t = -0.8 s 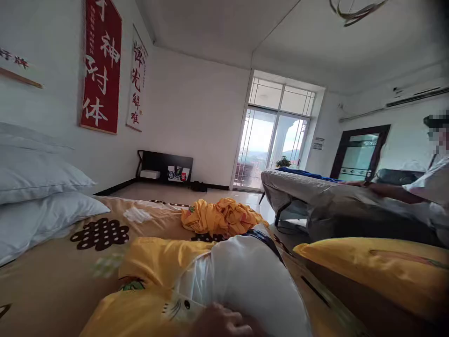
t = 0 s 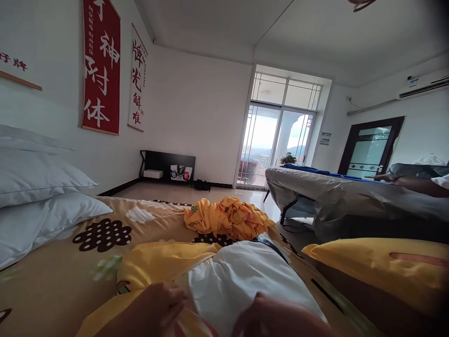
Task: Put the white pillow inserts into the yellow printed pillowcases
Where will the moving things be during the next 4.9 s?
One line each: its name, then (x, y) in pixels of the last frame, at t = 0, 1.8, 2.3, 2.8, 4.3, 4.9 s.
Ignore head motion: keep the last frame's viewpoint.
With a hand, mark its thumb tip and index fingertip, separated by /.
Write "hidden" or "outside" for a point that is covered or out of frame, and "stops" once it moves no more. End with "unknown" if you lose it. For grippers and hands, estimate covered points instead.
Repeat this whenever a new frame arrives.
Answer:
yellow rabbit-print pillowcase: (154, 279) (171, 272) (181, 263) (168, 264) (167, 266) (163, 262)
white pillow insert: (249, 286) (259, 318) stops
left hand: (184, 297)/(191, 300) (132, 261)/(130, 263) (154, 219)/(154, 223) (128, 226)/(130, 228) (134, 234)/(133, 232) (137, 223)/(136, 221)
right hand: (239, 313)/(231, 311) (208, 258)/(212, 266) (232, 234)/(233, 244) (230, 235)/(239, 241) (227, 226)/(237, 232) (234, 211)/(235, 216)

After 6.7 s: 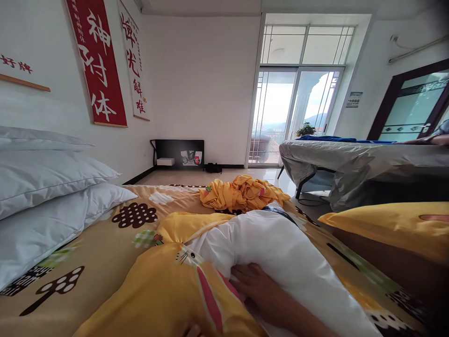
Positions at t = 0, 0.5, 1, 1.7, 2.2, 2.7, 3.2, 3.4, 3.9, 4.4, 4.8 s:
yellow rabbit-print pillowcase: hidden hidden (184, 272) (192, 290) (190, 295) (196, 281) (184, 297) (183, 296) (180, 279) (178, 272) (175, 267)
white pillow insert: (274, 262) (273, 257) (272, 260) (276, 271) (276, 271) (276, 271) (276, 271) (276, 271) (290, 281) (286, 278) (267, 285)
right hand: (249, 301)/(227, 281) (250, 288)/(229, 279) (222, 281)/(223, 286) (248, 266)/(254, 279) (237, 254)/(244, 272) (269, 284)/(281, 292) (270, 314)/(274, 325) (274, 294)/(270, 297) (223, 265)/(215, 257) (216, 265)/(210, 253) (268, 243)/(269, 225)

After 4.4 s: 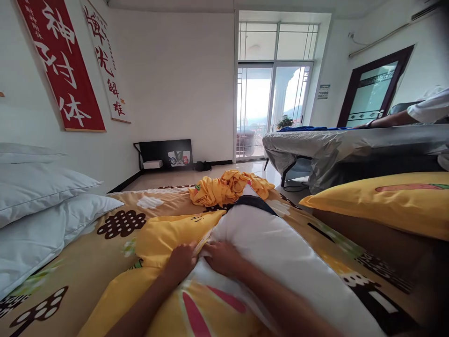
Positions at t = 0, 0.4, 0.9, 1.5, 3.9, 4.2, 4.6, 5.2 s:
yellow rabbit-print pillowcase: (172, 276) (168, 272) (169, 263) (170, 263) (173, 279) (171, 278) (179, 276) (176, 261)
white pillow insert: (270, 262) (256, 272) (252, 275) (252, 275) (269, 256) (276, 264) (274, 267) (271, 266)
left hand: (194, 254)/(197, 252) (197, 260)/(200, 260) (218, 237)/(216, 235) (220, 244)/(220, 249) (227, 273)/(221, 263) (229, 277)/(226, 273) (209, 228)/(210, 223) (223, 246)/(225, 246)
right hand: (208, 262)/(202, 252) (256, 233)/(255, 216) (252, 244)/(256, 242) (255, 242)/(257, 241) (243, 292)/(236, 297) (234, 242)/(224, 234) (221, 265)/(223, 254) unknown

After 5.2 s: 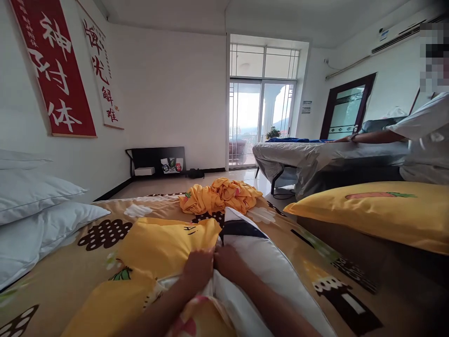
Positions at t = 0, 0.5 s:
yellow rabbit-print pillowcase: (161, 271) (157, 263)
left hand: (208, 253)/(210, 254) (201, 312)/(201, 280)

